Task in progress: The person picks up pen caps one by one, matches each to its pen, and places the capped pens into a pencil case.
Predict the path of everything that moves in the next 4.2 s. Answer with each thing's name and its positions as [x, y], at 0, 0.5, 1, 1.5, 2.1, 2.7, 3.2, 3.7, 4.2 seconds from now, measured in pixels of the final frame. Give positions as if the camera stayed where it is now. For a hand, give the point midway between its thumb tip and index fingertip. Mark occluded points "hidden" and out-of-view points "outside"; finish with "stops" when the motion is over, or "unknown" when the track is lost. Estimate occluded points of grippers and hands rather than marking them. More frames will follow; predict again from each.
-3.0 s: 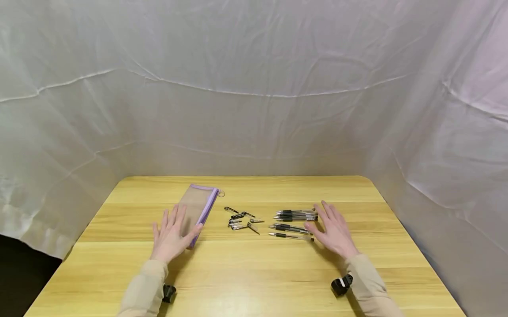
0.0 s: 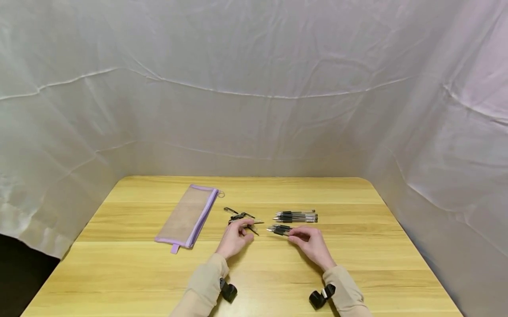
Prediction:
clear pen with black grip: [288, 234] [288, 235] [288, 235] [285, 235] [280, 235] [278, 237] [275, 238] stops
clear pen cap with black clip: [252, 230] [251, 234] [251, 235] [248, 239] [252, 238] [255, 239] stops
left hand: [255, 229] [254, 232] [255, 236] [252, 238] [253, 238] [256, 240] stops
right hand: [289, 237] [290, 238] [290, 238] [287, 234] [283, 236] [280, 237] [278, 239] stops

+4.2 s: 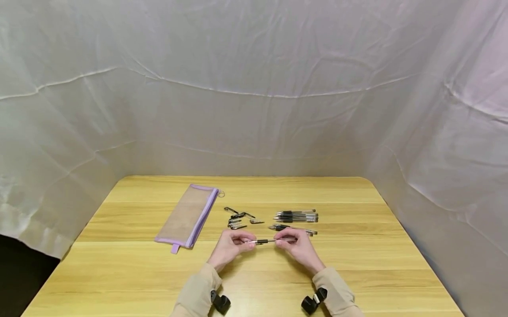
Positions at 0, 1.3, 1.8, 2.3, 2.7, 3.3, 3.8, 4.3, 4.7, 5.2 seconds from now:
clear pen with black grip: [273, 240] [264, 248] stops
clear pen cap with black clip: [253, 242] [243, 249] stops
left hand: [257, 243] [247, 249] stops
right hand: [275, 241] [281, 248] [281, 250] [281, 251] [281, 252] [294, 233] stops

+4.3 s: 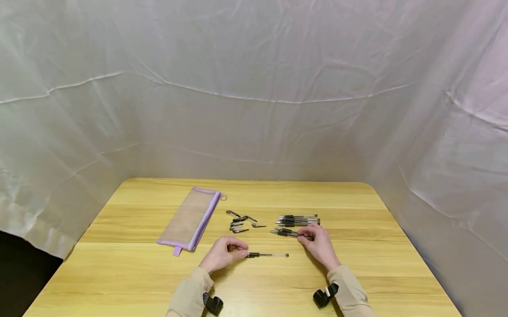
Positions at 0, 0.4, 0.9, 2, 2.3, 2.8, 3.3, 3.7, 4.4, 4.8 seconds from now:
clear pen cap with black clip: [240, 231] [240, 231] [240, 231] [240, 231] [240, 231] [240, 231] [241, 232] [240, 234] [248, 238] [251, 237]
left hand: [250, 251] [250, 252] [250, 252] [246, 246] [243, 240] [240, 232] [239, 231] [239, 234] [246, 238] [249, 238]
right hand: [299, 236] [299, 236] [298, 238] [293, 235] [293, 235] [292, 236] [293, 236] [292, 235] [290, 236] [287, 236]

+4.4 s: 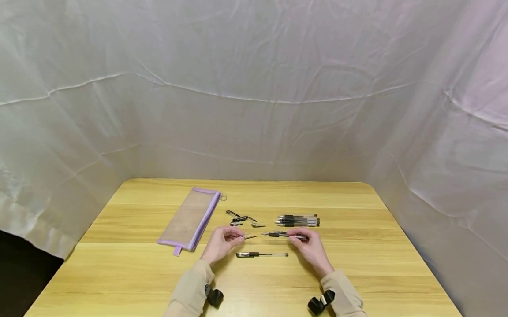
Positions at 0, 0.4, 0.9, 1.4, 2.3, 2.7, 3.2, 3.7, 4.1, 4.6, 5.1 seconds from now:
clear pen with black grip: [285, 235] [283, 236] [280, 237] [278, 238] [275, 241] stops
right hand: [289, 235] [286, 236] [284, 237] [282, 238] [279, 240] stops

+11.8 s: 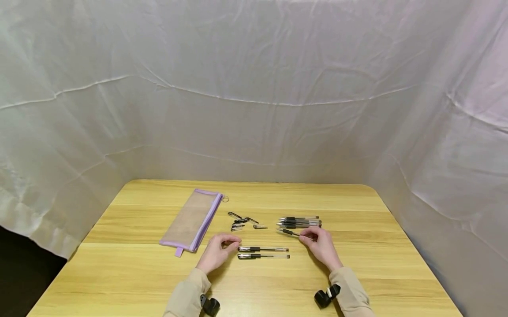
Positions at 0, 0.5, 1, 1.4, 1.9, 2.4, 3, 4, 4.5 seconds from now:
left hand: [242, 243] [242, 243] [243, 241] [246, 233] [254, 227] [258, 226] [258, 228] [256, 229] [251, 230]

